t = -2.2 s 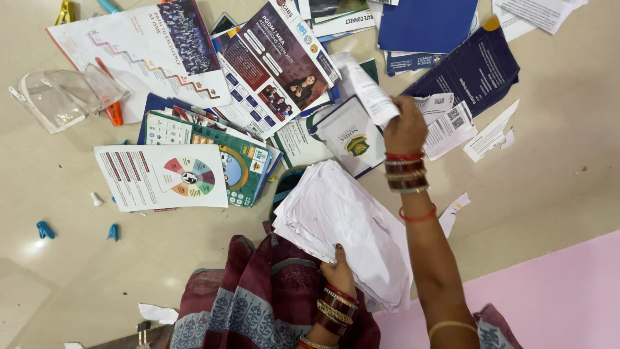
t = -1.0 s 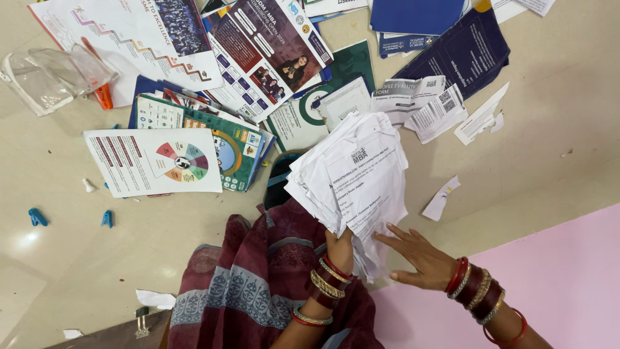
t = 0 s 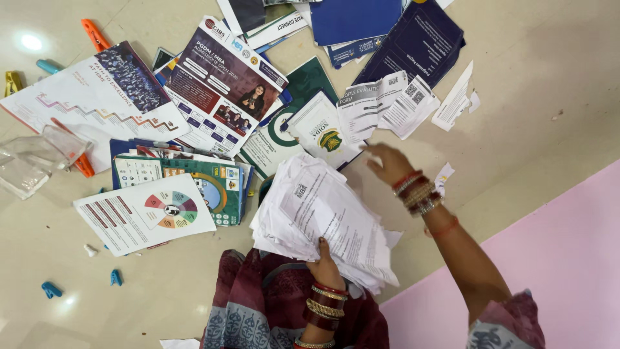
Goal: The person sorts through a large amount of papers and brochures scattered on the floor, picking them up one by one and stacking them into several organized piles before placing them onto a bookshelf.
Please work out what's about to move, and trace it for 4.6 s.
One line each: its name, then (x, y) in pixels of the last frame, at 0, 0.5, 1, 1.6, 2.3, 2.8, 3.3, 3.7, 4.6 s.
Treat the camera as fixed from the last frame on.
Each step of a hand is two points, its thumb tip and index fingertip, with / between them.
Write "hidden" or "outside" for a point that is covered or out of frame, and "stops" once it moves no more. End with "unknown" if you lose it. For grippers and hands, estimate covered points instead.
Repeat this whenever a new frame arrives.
stack of crumpled white papers: (315, 223) (317, 224) (317, 224) (309, 204) (175, 259) hidden hidden hidden hidden
white MBA form sheet: (334, 221) (337, 221) (335, 215) (326, 199) (220, 232) hidden hidden hidden hidden
grey and white profile evaluation form: (366, 107) (336, 108) (307, 141) (309, 112) hidden hidden hidden hidden hidden
torn paper with QR codes: (409, 107) (399, 87) hidden hidden hidden hidden hidden hidden hidden
left hand: (324, 238)/(319, 245) (327, 240)/(324, 247) (326, 232)/(324, 230) (317, 221)/(319, 221) (233, 283)/(238, 264) unknown
right hand: (367, 162)/(361, 147) (354, 96)/(357, 92) (313, 119)/(321, 118) outside unknown

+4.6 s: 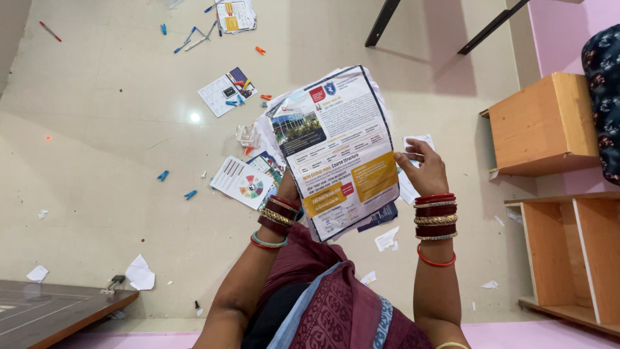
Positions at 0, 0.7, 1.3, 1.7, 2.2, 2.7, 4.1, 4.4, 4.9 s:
stack of crumpled white papers: (325, 160) (355, 199) (419, 191) (427, 225) outside outside outside outside outside
PGDM brochure with yellow boxes on the back: (334, 153) (355, 190) (399, 211) (483, 262) (595, 328) outside outside outside outside
left hand: (308, 158)/(320, 153) (296, 159)/(324, 166) (355, 192)/(368, 178) (392, 186)/(408, 180) (551, 254)/(552, 257) (619, 251)/(618, 248) outside outside outside
right hand: (395, 157)/(410, 147) (393, 188)/(389, 180) (406, 230)/(420, 210) (413, 264)/(426, 253) (565, 348)/outside outside outside outside outside

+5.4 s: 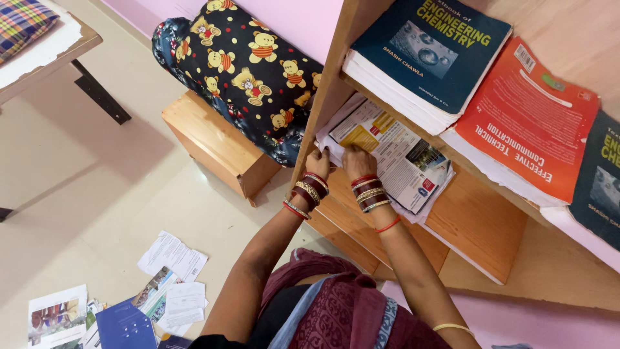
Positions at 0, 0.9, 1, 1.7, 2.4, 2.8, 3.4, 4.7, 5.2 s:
stack of crumpled white papers: (386, 160) (299, 213) (299, 213) hidden hidden hidden hidden hidden hidden
PGDM brochure with yellow boxes on the back: (389, 155) (316, 194) (316, 194) hidden hidden hidden hidden hidden hidden
white printed sheet with QR code: (173, 257) (173, 257) (173, 257) (173, 257) (173, 257) (173, 257) (167, 252) (188, 283) (201, 312)
left hand: (326, 147)/(330, 150) (271, 197)/(276, 195) (235, 243)/(240, 240) outside outside outside (186, 308)/(191, 297) (192, 297)/(196, 294) (216, 311)/(220, 309)
right hand: (345, 153)/(348, 152) (286, 186)/(283, 174) (252, 223)/(243, 214) (138, 334)/(123, 332) (84, 296)/(72, 299) (139, 304)/(133, 302) (187, 260)/(187, 250) (186, 269)/(187, 267) (162, 324)/(160, 329)

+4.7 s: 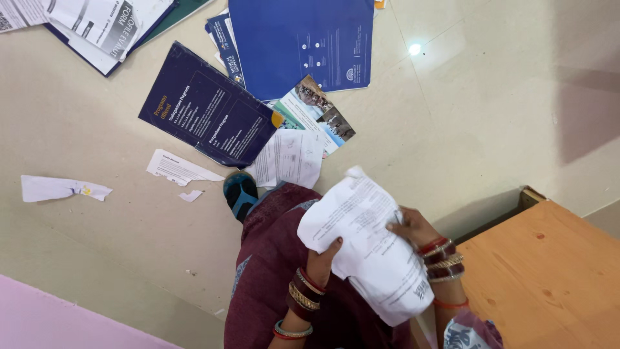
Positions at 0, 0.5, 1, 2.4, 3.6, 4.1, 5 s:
white printed sheet with QR code: (366, 247) (295, 210) (280, 212) (291, 218) hidden hidden hidden
white leaflet with photo collage: (316, 114) (324, 111) (375, 120) (339, 201) (212, 213) hidden hidden
navy Edge programs brochure: (208, 107) (208, 107) (208, 107) (208, 107) (262, 190) (256, 188) (241, 176)
left hand: (337, 239)/(332, 226) (290, 239)/(290, 234) (291, 231)/(285, 223) (317, 236)/(317, 221) (268, 227)/(275, 219) (258, 221)/(275, 214) (226, 200)/(240, 191)
right hand: (386, 226)/(382, 211) (286, 103)/(278, 96) (433, 137)/(421, 113) (364, 180)/(355, 158) (286, 221)/(258, 209) (273, 246)/(252, 221) (275, 48)/(284, 11)

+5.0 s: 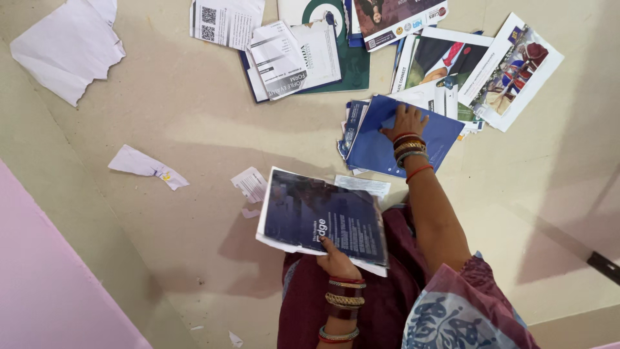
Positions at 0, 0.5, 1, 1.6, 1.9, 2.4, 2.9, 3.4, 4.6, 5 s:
navy Edge programs brochure: (323, 217) (340, 214) (340, 215) (338, 210) (339, 212) (342, 218) (344, 218) (346, 220) (332, 224) (322, 231)
bunch of blue and white PGP MBA brochures: (353, 126) (353, 126) (429, 125) (490, 100) (389, 120) (379, 119) (376, 115) (371, 123) (368, 200) (355, 214)
large blue folder: (402, 138) (402, 138) (409, 146) (385, 127) stops
left hand: (321, 238)/(326, 231) (345, 237)/(348, 237) (346, 240)/(350, 234) (346, 239)/(349, 232) (346, 240)/(352, 234) (348, 245)/(350, 238) (349, 244)/(355, 240) (349, 246)/(353, 239) (361, 241)/(368, 238) (363, 242)/(369, 231)
right hand: (379, 132)/(397, 112) (409, 100)/(408, 80) (451, 123)/(458, 123) (533, 139)/(536, 142) (435, 121)/(443, 117) (389, 126)/(416, 114) (361, 142)/(372, 137) (381, 134)/(398, 124) (402, 224)/(386, 213) (378, 249)/(367, 229)

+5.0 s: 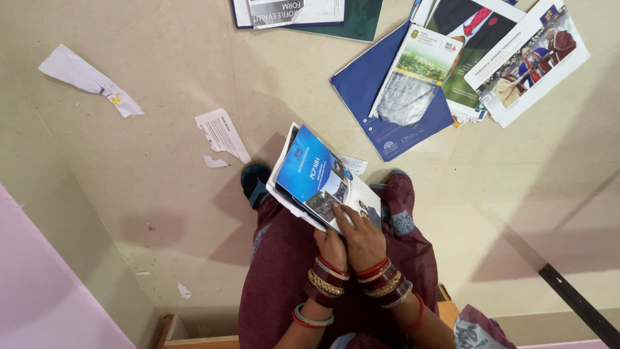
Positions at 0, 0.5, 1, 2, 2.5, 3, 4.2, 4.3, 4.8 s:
navy Edge programs brochure: (289, 197) (266, 198) hidden hidden hidden hidden hidden hidden hidden
bunch of blue and white PGP MBA brochures: (327, 184) (323, 184) (317, 191) (319, 189) (322, 186) (320, 188) (299, 177) (310, 166) (307, 160)
green landscape leaflet: (415, 76) (415, 76) (418, 77) (280, 115) stops
bunch of brochures with man's portrait: (468, 37) (468, 37) (468, 37) (460, 37) (478, 65) (539, 78) (384, 177) (400, 165) (388, 205)
white brochure with graduation photo: (527, 62) (527, 62) (527, 62) (527, 62) (557, 81) (484, 125) stops
left hand: (329, 216)/(339, 206) (320, 215)/(325, 206) (318, 217)/(319, 209) (321, 212)/(322, 206) (325, 210)/(324, 203) (323, 211)/(324, 203) (333, 213)/(335, 206) (329, 211)/(332, 204) (350, 225)/(352, 229)
right hand: (343, 227)/(336, 202) (339, 252)/(328, 223) (408, 99)/(442, 89) (441, 39)/(475, 3) (482, 64)/(482, 45) (523, 118)/(516, 103) (417, 153)/(411, 146) (436, 150)/(433, 145) (414, 182)/(416, 174)

